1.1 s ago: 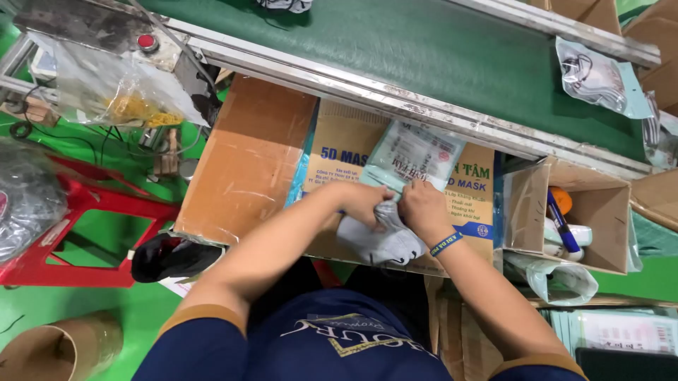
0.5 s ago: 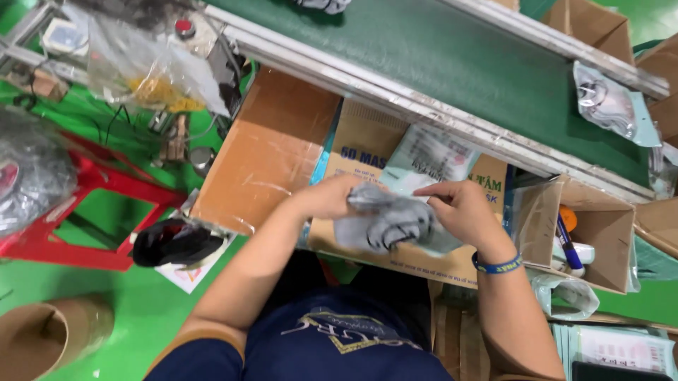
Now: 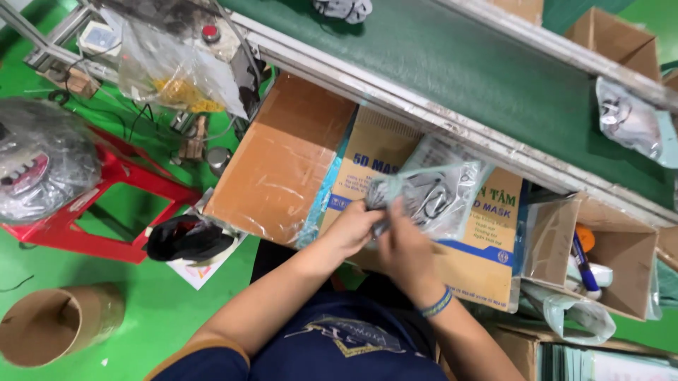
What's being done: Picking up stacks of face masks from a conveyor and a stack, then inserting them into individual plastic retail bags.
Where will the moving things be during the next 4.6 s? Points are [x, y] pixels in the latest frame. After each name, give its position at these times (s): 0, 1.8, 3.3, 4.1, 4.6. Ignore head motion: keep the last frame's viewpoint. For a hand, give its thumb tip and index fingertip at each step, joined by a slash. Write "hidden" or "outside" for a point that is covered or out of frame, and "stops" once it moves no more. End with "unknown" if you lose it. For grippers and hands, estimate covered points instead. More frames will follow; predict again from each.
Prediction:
stack of grey face masks: [415, 199] [609, 100] stops
mint plastic retail bag: [429, 201] [597, 105] stops
stack of grey face masks: [343, 10] outside [394, 206] [391, 211] [394, 216]
left hand: [394, 211]/[401, 204] [330, 16]/outside [377, 215]/[379, 192] [364, 214]/[368, 189] [359, 215]/[366, 195]

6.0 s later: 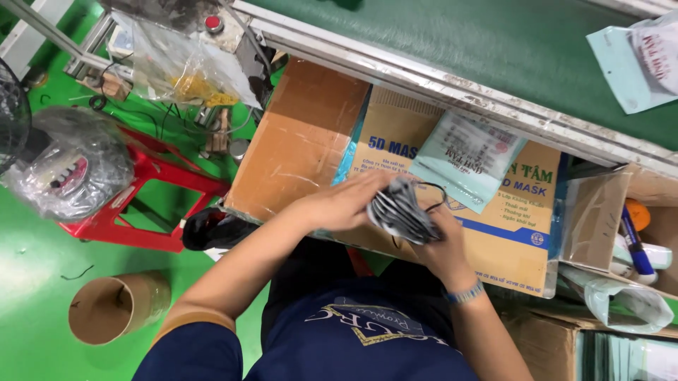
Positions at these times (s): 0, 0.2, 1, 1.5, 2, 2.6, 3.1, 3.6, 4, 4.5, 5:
stack of grey face masks: [402, 210] [414, 203] [420, 241] [431, 239] [419, 192] [431, 191] [431, 221] [417, 266] [491, 203] [632, 32] [632, 32]
mint plastic retail bag: [468, 159] [468, 159] [463, 151] [461, 141] [447, 201] [459, 193] [421, 217] [418, 253] [500, 188] [623, 41] [623, 41]
stack of grey face masks: outside outside outside outside outside outside outside outside outside outside [481, 87]
left hand: [374, 221]/[397, 179] [393, 215]/[403, 166] [417, 237]/[437, 193] [430, 237]/[434, 210] [404, 186]/[413, 170] [421, 195]/[422, 181] [406, 233]/[415, 227] [407, 243]/[405, 223] [488, 151]/[481, 149] [382, 36]/outside [463, 134]/[459, 86]
right hand: [402, 227]/[409, 214] [402, 218]/[404, 199] [445, 195]/[451, 190] [450, 176]/[451, 157] [448, 179]/[445, 164] [432, 186]/[437, 163] [389, 245]/[393, 229] [432, 241]/[432, 238] [564, 199]/[570, 185] [541, 180]/[549, 168] [437, 141]/[465, 112]

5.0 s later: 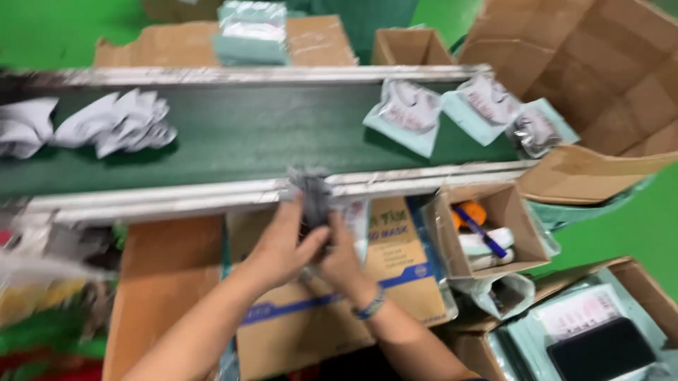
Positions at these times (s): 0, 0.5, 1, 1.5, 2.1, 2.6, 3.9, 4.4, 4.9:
stack of grey face masks: [311, 203] [275, 311] [301, 326] [293, 347] [322, 315] [287, 294] [326, 368] [336, 120] [336, 120]
mint plastic retail bag: [350, 228] [350, 228] [350, 228] [350, 228] [326, 230] [329, 280] [327, 352] [329, 122] [329, 122]
left hand: [321, 234]/[301, 192] [279, 336]/[266, 283] [297, 325]/[287, 289] [274, 352]/[275, 321] [322, 311]/[326, 276] [279, 294]/[287, 272] [291, 357]/[284, 351] [263, 130]/[232, 85] [165, 114]/[161, 103]
right hand: [302, 245]/[316, 211] [284, 340]/[287, 269] [315, 319]/[314, 299] [316, 319]/[313, 291] [334, 250]/[333, 235] [328, 253]/[316, 247] [338, 328]/[329, 320] unknown

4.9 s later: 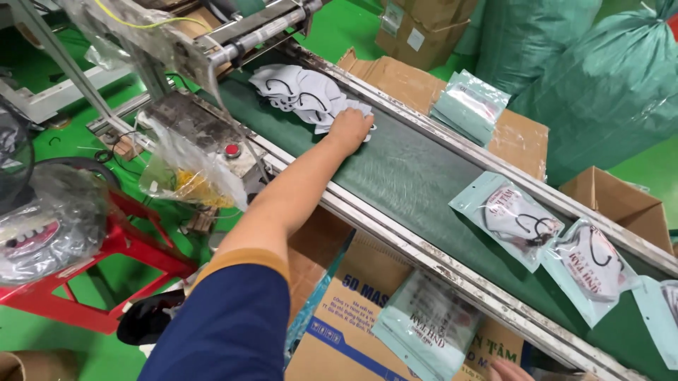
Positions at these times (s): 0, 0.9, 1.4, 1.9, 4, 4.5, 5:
stack of grey face masks: [337, 112] outside outside outside hidden hidden [675, 349]
mint plastic retail bag: [426, 326] [426, 326] [426, 326] [426, 326] hidden outside outside
stack of grey face masks: [284, 85] [284, 85] [284, 85] [284, 85] [284, 85] [284, 85] [352, 135]
left hand: [363, 129]/[366, 120] [369, 380]/[381, 331] [342, 372]/[356, 324] outside/[364, 356] unknown
right hand: [494, 361]/[498, 358] outside/[420, 351] outside/[384, 362] outside unknown

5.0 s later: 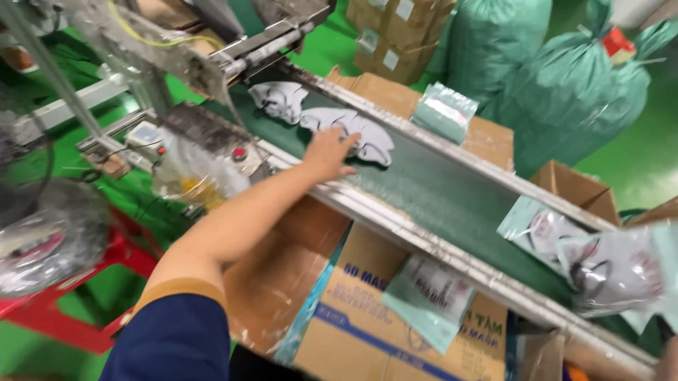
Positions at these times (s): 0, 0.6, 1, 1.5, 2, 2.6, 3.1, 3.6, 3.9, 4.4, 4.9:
stack of grey face masks: [350, 132] [347, 134] [397, 225] [392, 320] [393, 318] [390, 328] [389, 329] [387, 334] [395, 328] [374, 307] [370, 325]
single grey face mask: hidden hidden [343, 120] [326, 116] [393, 295] hidden hidden hidden hidden hidden hidden
left hand: [355, 173]/[361, 137] [355, 139]/[357, 137] [397, 241]/[392, 221] [346, 149]/[340, 121] [391, 271]/[382, 266] [400, 263]/[403, 256] [403, 276]/[416, 264] [386, 258]/[385, 249] [397, 363]/[405, 333] [360, 334]/[374, 283] [363, 337]/[377, 300]

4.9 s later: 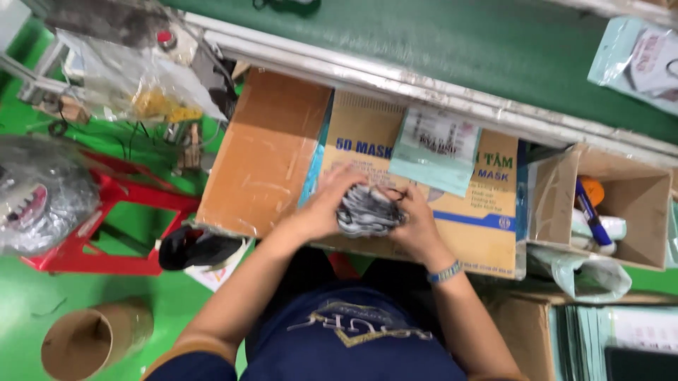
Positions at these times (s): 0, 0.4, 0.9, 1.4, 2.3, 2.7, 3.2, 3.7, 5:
stack of grey face masks: [370, 211] [373, 228] [402, 202] [356, 227] [382, 259] [382, 260] [385, 261] [374, 203] [398, 264]
mint plastic retail bag: [436, 148] [436, 148] [436, 148] [418, 160] [415, 160] [414, 161] [408, 160] [422, 209] [398, 251]
left hand: [362, 224]/[366, 184] [363, 220]/[365, 188] [385, 239]/[389, 177] [345, 228]/[361, 192] [381, 252]/[386, 239] [380, 251]/[389, 232] [385, 257]/[390, 236] [364, 203]/[371, 191] [385, 236]/[389, 220]
right hand: [375, 228]/[379, 195] [380, 230]/[379, 204] [393, 217]/[393, 193] [408, 207]/[403, 192] [409, 188]/[407, 175] [414, 206]/[409, 184] [405, 194]/[406, 178] [415, 190]/[402, 182] [411, 235]/[404, 227]

